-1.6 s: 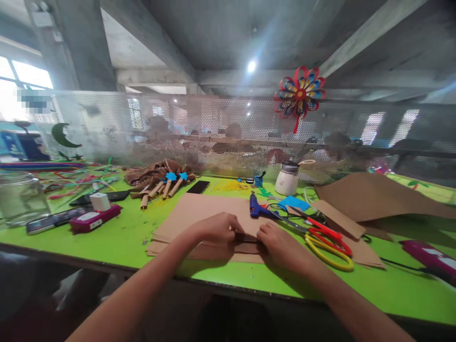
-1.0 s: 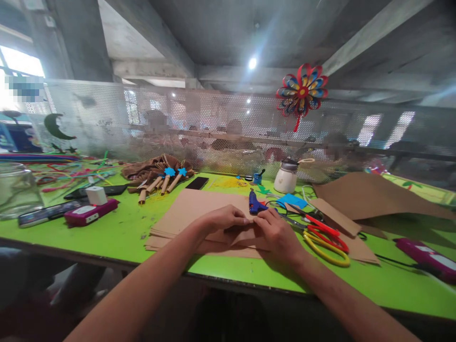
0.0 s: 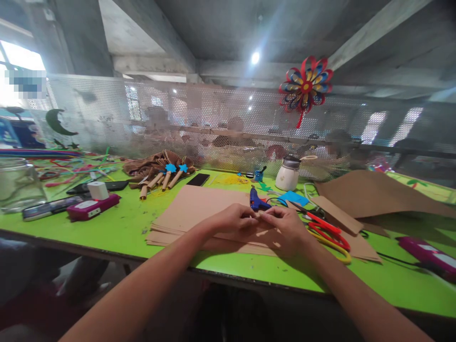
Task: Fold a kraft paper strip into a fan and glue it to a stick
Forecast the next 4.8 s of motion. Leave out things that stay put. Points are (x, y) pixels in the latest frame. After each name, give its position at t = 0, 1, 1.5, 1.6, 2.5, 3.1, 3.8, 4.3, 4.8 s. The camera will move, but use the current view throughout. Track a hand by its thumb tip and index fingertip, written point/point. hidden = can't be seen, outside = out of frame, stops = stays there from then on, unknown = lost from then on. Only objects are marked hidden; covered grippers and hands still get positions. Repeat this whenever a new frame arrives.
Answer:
pleated kraft paper strip: (257, 216) (257, 217) (259, 217) (260, 216) (269, 227) (251, 214) (253, 227) (248, 229) (249, 230)
left hand: (257, 222)/(258, 226) (249, 223)/(250, 227) (257, 224)/(255, 228) (260, 221)/(257, 228) (258, 236)/(262, 237) (253, 202)/(253, 208) (247, 227)/(249, 229) (240, 228)/(245, 231) (247, 231)/(245, 233)
right hand: (261, 215)/(262, 219) (265, 212)/(266, 219) (267, 210)/(267, 214) (266, 210)/(265, 216) (268, 243)/(260, 232) (258, 222)/(254, 224) (258, 228)/(256, 230) (252, 229)/(251, 232) (251, 231)/(249, 234)

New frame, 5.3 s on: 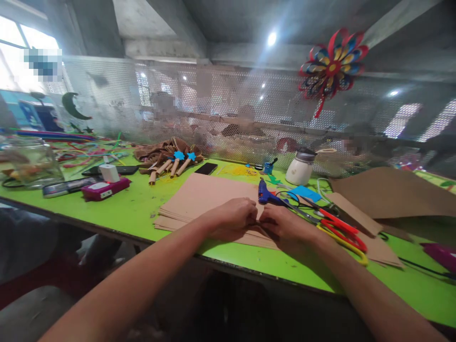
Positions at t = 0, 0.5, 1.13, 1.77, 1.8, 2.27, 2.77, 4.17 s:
pleated kraft paper strip: (257, 224) (258, 222) (258, 222) (259, 222) (259, 222) (260, 223) (255, 214) (259, 196)
left hand: (255, 223)/(253, 225) (245, 221)/(250, 226) (258, 221)/(255, 225) (247, 224)/(252, 228) (247, 224)/(252, 229) (249, 225)/(255, 228) (251, 204)/(256, 210) (263, 197)/(264, 199)
right hand: (263, 225)/(263, 229) (270, 227)/(270, 230) (264, 223)/(266, 226) (274, 228)/(270, 232) (274, 228)/(271, 233) (273, 228)/(272, 234) (271, 221)/(266, 222) (256, 210)/(252, 207)

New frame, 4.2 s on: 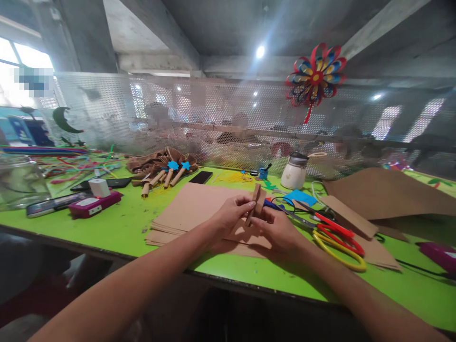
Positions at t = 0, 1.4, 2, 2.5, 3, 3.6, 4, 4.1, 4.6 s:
pleated kraft paper strip: (254, 204) (266, 215) (265, 214) (259, 221) (258, 225) (255, 234) stops
left hand: (258, 205)/(259, 207) (257, 215)/(263, 212) (253, 225)/(259, 219) (257, 223)/(258, 221) (248, 223)/(251, 227) (249, 233)/(250, 235) (253, 236)/(252, 236) (252, 236)/(251, 236) (249, 233)/(252, 238)
right hand: (251, 220)/(247, 216) (269, 214)/(278, 227) (272, 209)/(268, 209) (261, 222)/(261, 223) (265, 225)/(262, 229) (260, 235)/(262, 240) (256, 237)/(256, 239) (256, 237)/(257, 239) (260, 236)/(257, 241)

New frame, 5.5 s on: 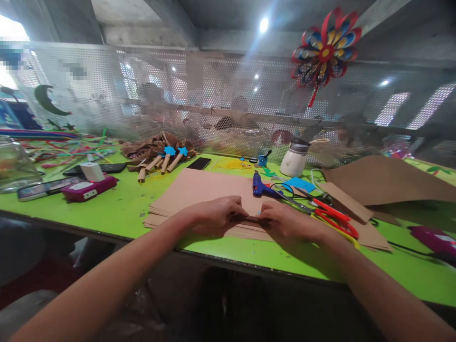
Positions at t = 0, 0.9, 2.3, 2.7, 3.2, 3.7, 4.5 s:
left hand: (244, 220)/(249, 225) (241, 219)/(248, 221) (242, 226)/(242, 227) (248, 213)/(239, 219) (253, 212)/(245, 220) (257, 216)/(257, 218) (255, 217)/(258, 215)
right hand: (266, 224)/(260, 229) (262, 224)/(255, 226) (261, 230)/(262, 233) (262, 225)/(261, 227) (261, 218)/(256, 212) (262, 211)/(262, 221) (263, 216)/(258, 213)

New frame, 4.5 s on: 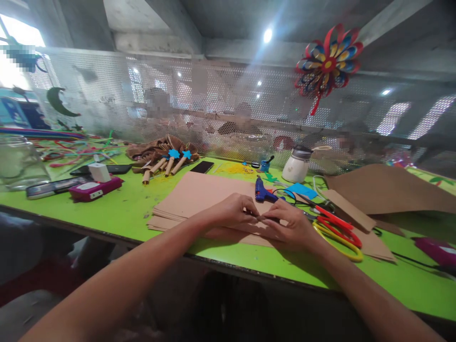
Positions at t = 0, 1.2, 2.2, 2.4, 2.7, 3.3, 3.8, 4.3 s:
pleated kraft paper strip: (261, 219) (261, 211) (262, 206) (263, 209) (264, 205) (260, 200) (260, 200) (262, 204)
left hand: (258, 221)/(260, 220) (249, 214)/(251, 213) (249, 208)/(251, 208) (253, 211)/(254, 210) (254, 206)/(254, 203) (253, 206)/(255, 184) (253, 212)/(256, 178) (252, 207)/(250, 205)
right hand: (266, 221)/(261, 218) (272, 213)/(274, 215) (273, 211)/(280, 214) (273, 213)/(280, 217) (274, 211)/(278, 212) stops

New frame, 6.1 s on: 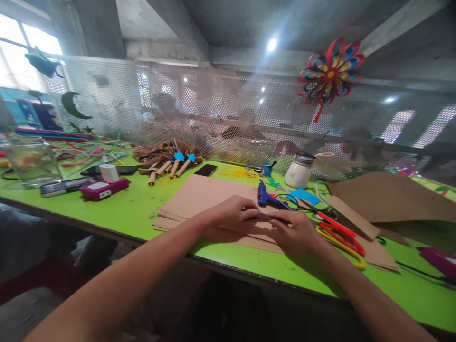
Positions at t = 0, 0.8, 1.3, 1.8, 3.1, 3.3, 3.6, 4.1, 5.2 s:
pleated kraft paper strip: (264, 217) (262, 227) (267, 212) (266, 220) (261, 229) stops
left hand: (262, 217)/(260, 221) (265, 230)/(260, 228) (263, 218)/(261, 221) (270, 220)/(270, 220) (255, 229)/(257, 231) (254, 229)/(257, 231) (262, 232)/(259, 236) stops
right hand: (274, 222)/(264, 217) (266, 230)/(264, 230) (273, 218)/(271, 210) (268, 214)/(265, 211) (265, 232)/(264, 238) (264, 232)/(264, 239) (264, 232)/(264, 238) (265, 232)/(265, 238) (267, 233)/(268, 236)

